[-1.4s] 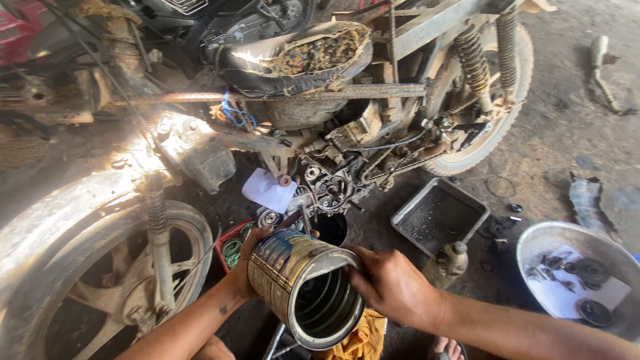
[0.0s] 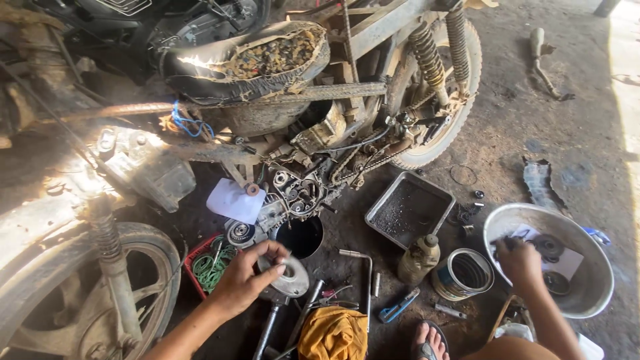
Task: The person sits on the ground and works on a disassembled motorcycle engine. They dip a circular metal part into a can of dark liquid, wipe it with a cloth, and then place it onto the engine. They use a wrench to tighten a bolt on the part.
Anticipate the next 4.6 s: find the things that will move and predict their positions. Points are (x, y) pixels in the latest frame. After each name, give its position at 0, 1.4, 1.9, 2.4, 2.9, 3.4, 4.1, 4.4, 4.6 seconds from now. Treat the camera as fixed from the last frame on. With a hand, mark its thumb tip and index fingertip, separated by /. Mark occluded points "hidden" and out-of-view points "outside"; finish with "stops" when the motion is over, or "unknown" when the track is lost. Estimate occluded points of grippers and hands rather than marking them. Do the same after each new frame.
round metal plate with center hole: (284, 273) (287, 266) (288, 266) (296, 263) (294, 264) (295, 263) (294, 242) stops
small black rubber seal ring: hidden (288, 264) (290, 265) (297, 263) (295, 263) (295, 263) (295, 245) stops
left hand: (282, 271)/(285, 262) (279, 265)/(289, 247) (286, 276)/(291, 248) (288, 261)/(294, 247) (288, 258)/(294, 250) (289, 256)/(292, 247) (292, 262)/(291, 245) (291, 256)/(278, 242) (294, 257)/(271, 239)
right hand: (496, 242)/(499, 246) (313, 286)/(293, 277) (310, 283)/(295, 261) (307, 263)/(313, 241) (304, 262)/(308, 244) (304, 260)/(312, 234) (306, 248)/(305, 234) (305, 256)/(314, 222) (303, 257)/(324, 216)

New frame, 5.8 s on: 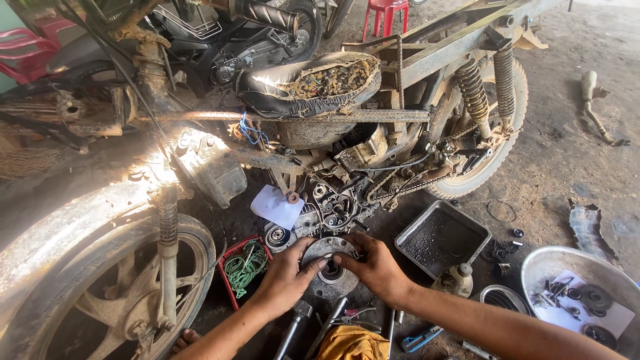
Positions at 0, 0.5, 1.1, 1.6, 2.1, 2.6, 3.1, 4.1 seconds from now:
round metal plate with center hole: (331, 267) (330, 268) (329, 257) (331, 253) (328, 258) (327, 252) (325, 257) (326, 220)
small black rubber seal ring: (331, 267) (329, 270) (329, 257) (331, 255) (328, 261) (326, 255) (325, 258) (326, 222)
left hand: (325, 262)/(321, 247) (324, 267)/(315, 250) (320, 263)/(310, 236) (325, 266)/(321, 249) (320, 267)/(304, 244) (318, 259)/(301, 238) (318, 267)/(296, 237) (318, 229)/(307, 211)
right hand: (335, 259)/(340, 236) (333, 265)/(339, 245) (338, 256)/(342, 233) (344, 263)/(347, 225) (336, 269)/(350, 237) (335, 260)/(349, 232) (333, 268)/(340, 235) (339, 229)/(351, 198)

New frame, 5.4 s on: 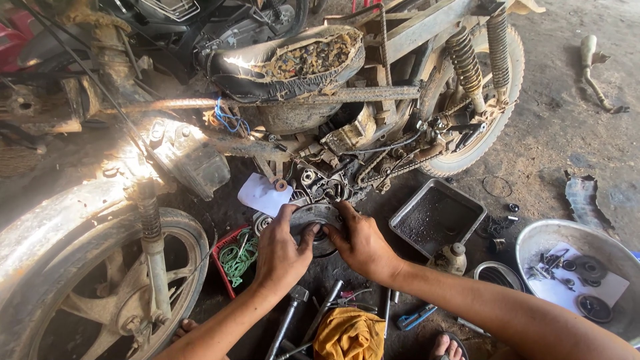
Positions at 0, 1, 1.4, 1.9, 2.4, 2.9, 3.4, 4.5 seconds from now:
round metal plate with center hole: (316, 229) (312, 245) (281, 246) (313, 283) (321, 276) (344, 270) (332, 280) (331, 273)
crumpled white sealant tube: hidden hidden hidden hidden (585, 281) (456, 177) (366, 252) (356, 254)
small black rubber seal ring: (317, 232) (314, 245) hidden hidden hidden hidden hidden hidden
left hand: (316, 226)/(300, 209) (281, 232)/(298, 226) (379, 336)/(387, 329) (309, 279)/(311, 272) (321, 274)/(324, 271) (346, 278)/(345, 263) (334, 283)/(334, 273) (331, 282)/(331, 266)
right hand: (328, 229)/(337, 205) (329, 245)/(331, 212) (570, 236)/(572, 233) (525, 292)/(546, 311) (583, 277)/(589, 279) (455, 183)/(448, 169) (365, 264)/(362, 246) (355, 261)/(350, 247)

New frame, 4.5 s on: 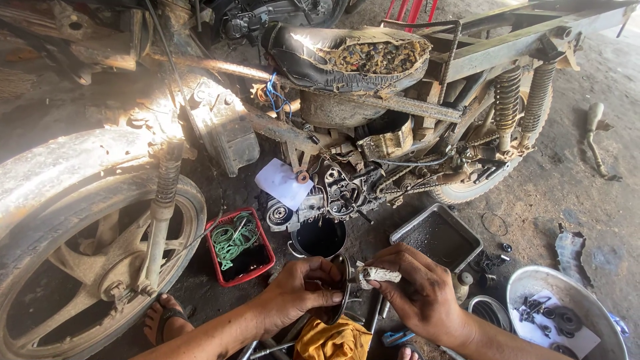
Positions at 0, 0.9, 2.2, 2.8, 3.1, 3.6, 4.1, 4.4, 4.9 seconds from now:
round metal plate with center hole: (341, 288) (343, 284) (343, 286) (344, 289) (346, 291) (349, 297) (351, 303) (355, 307) (342, 277)
crumpled white sealant tube: (377, 275) (380, 263) (387, 251) (390, 247) (390, 245) (389, 242) (387, 242) (385, 230) (377, 246)
left hand: (342, 298)/(341, 281) (347, 317)/(342, 290) (342, 330)/(339, 306) (336, 326)/(340, 309) (339, 328)/(344, 311) (334, 330)/(342, 316) (340, 344)/(342, 325) (343, 346)/(347, 326) (330, 312)/(338, 297)
right hand: (375, 282)/(372, 267) (378, 271)/(379, 254) (381, 259)/(387, 247) (383, 255)/(392, 242) (383, 253)/(390, 240) (382, 252)/(389, 241) (381, 249)/(388, 239) (381, 237)/(383, 226) (386, 245)/(374, 243)

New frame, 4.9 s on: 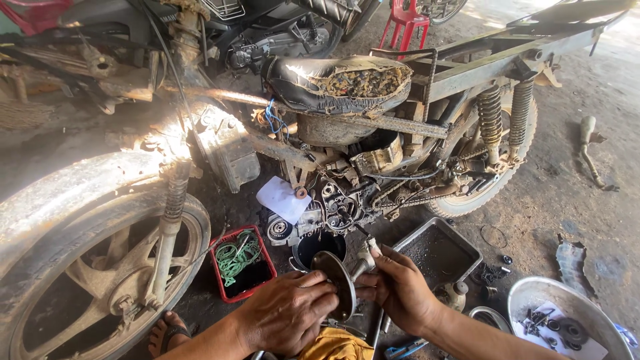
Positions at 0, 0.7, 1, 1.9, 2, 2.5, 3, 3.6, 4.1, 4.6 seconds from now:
round metal plate with center hole: (334, 285) (320, 263) (310, 262) (322, 280) (322, 280) (324, 281) (328, 288) (326, 289) (327, 294) (328, 296)
crumpled white sealant tube: (368, 254) (361, 268) (375, 266) (366, 284) (366, 284) (366, 280) (370, 274) stops
left hand: (324, 320)/(331, 305) (319, 268)/(325, 271) (318, 278)/(313, 276) (331, 304)/(323, 295) (332, 305)/(324, 296) (330, 311)/(325, 299) (330, 320)/(324, 308) (324, 321)/(324, 307) (321, 319)/(332, 306) (318, 320)/(322, 311)
right hand: (376, 251)/(365, 251) (363, 269)/(352, 260) (375, 272)/(368, 258) (372, 286)/(369, 274) (371, 286)/(368, 274) (372, 281)/(368, 271) (373, 278)/(372, 264) (371, 275)/(369, 263) (369, 278)/(367, 263) (367, 278)/(365, 263)

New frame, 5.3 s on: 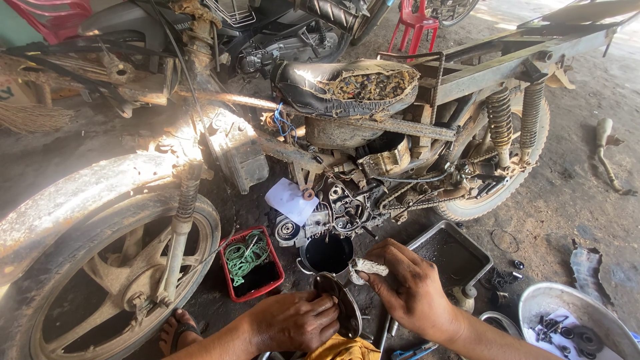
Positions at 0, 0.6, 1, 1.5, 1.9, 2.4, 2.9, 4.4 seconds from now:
round metal plate with center hole: (338, 305) (343, 314) (345, 315) (341, 312) (330, 295) hidden hidden (312, 230)
crumpled white sealant tube: (367, 268) (359, 265) (359, 260) (364, 261) (404, 246) outside outside hidden
left hand: (327, 330)/(329, 321) (330, 338)/(329, 328) (333, 338)/(331, 329) (327, 332)/(328, 324) (330, 336)/(337, 328) outside unknown
right hand: (366, 275)/(367, 261) (357, 272)/(364, 261) (357, 268)/(363, 253) (363, 270)/(368, 253) (404, 257)/(406, 240) outside outside (426, 240)/(426, 230)

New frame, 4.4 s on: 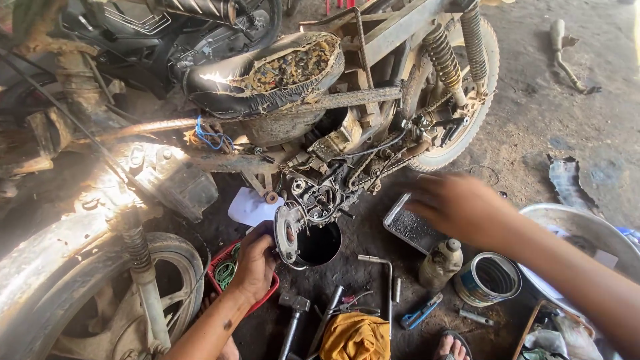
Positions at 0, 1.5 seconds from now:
right hand: (399, 209)/(398, 197) (315, 220)/(324, 221)

